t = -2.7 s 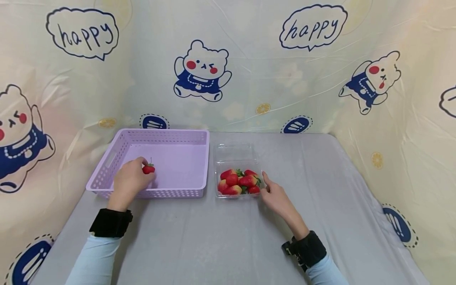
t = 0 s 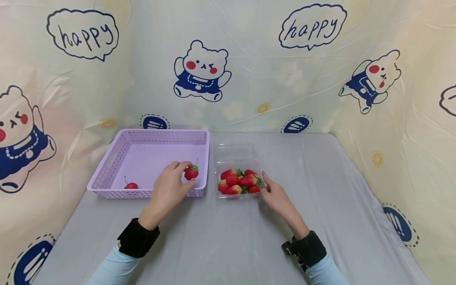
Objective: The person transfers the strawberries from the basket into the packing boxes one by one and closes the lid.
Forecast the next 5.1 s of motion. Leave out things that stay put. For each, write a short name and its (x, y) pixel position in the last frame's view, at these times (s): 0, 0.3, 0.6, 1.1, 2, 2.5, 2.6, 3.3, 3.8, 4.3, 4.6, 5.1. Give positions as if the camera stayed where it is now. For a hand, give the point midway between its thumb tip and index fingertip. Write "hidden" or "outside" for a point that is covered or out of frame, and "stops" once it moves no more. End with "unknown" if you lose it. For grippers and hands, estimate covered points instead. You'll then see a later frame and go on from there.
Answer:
red strawberry: (191, 172) (196, 173) (201, 173) (209, 176) (223, 183) stops
left hand: (186, 174) (191, 175) (195, 175) (204, 177) (217, 185) stops

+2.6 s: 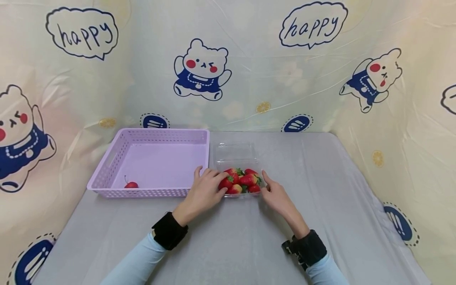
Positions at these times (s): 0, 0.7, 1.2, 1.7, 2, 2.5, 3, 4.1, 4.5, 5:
left hand: (220, 183) (220, 183) (219, 183) (222, 183) (221, 183) (220, 184) (217, 180) (195, 167) (181, 164) (168, 163)

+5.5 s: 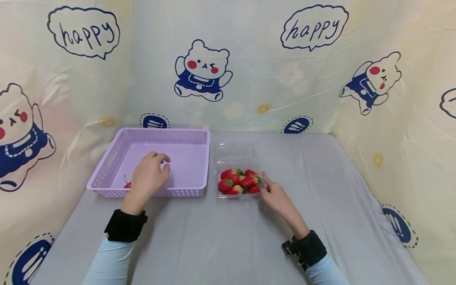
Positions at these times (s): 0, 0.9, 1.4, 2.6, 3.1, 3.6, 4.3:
red strawberry: (128, 185) hidden hidden (143, 180) (145, 179) (146, 175) (152, 164)
left hand: (161, 164) (139, 168) (130, 174) (137, 180) (138, 181) (139, 176) (146, 167)

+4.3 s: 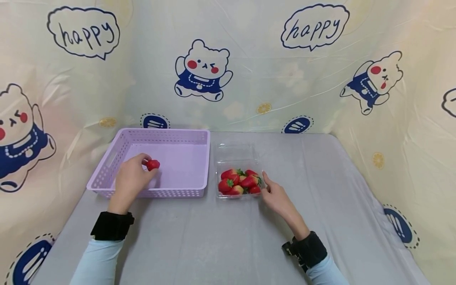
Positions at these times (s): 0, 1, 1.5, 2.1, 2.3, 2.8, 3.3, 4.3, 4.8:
red strawberry: (152, 165) (169, 164) (180, 164) (188, 164) (191, 165) (204, 165) (213, 166) (227, 172) (230, 172)
left hand: (146, 167) (162, 166) (172, 166) (180, 166) (184, 167) (197, 167) (206, 169) (219, 173) (222, 173)

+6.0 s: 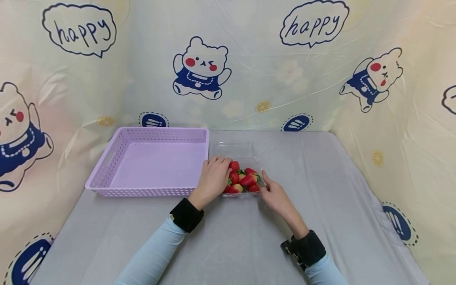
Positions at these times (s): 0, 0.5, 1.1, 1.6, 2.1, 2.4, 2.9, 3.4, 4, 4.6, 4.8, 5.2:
red strawberry: (234, 166) (237, 167) (239, 169) (244, 171) stops
left hand: (225, 166) (226, 170) (229, 170) (215, 161) (213, 166) (212, 166) (213, 165) (214, 165) (214, 162) (213, 160) stops
right hand: (256, 179) (256, 179) (256, 179) (257, 180) (262, 182) (265, 175) (261, 165) stops

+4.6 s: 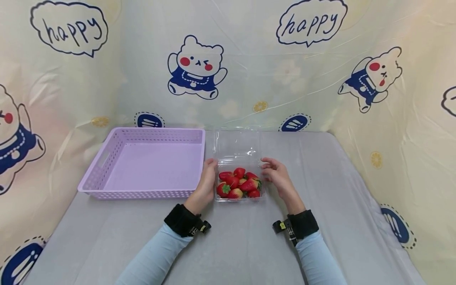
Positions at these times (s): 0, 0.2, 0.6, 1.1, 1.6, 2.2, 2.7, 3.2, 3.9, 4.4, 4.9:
clear plastic clamshell box: (238, 173) (238, 174) (240, 176) (241, 182) stops
left hand: (209, 161) (209, 161) (207, 160) (209, 163) (210, 176) (210, 189) stops
right hand: (256, 165) (256, 165) (258, 165) (261, 162) (263, 175) (261, 186) stops

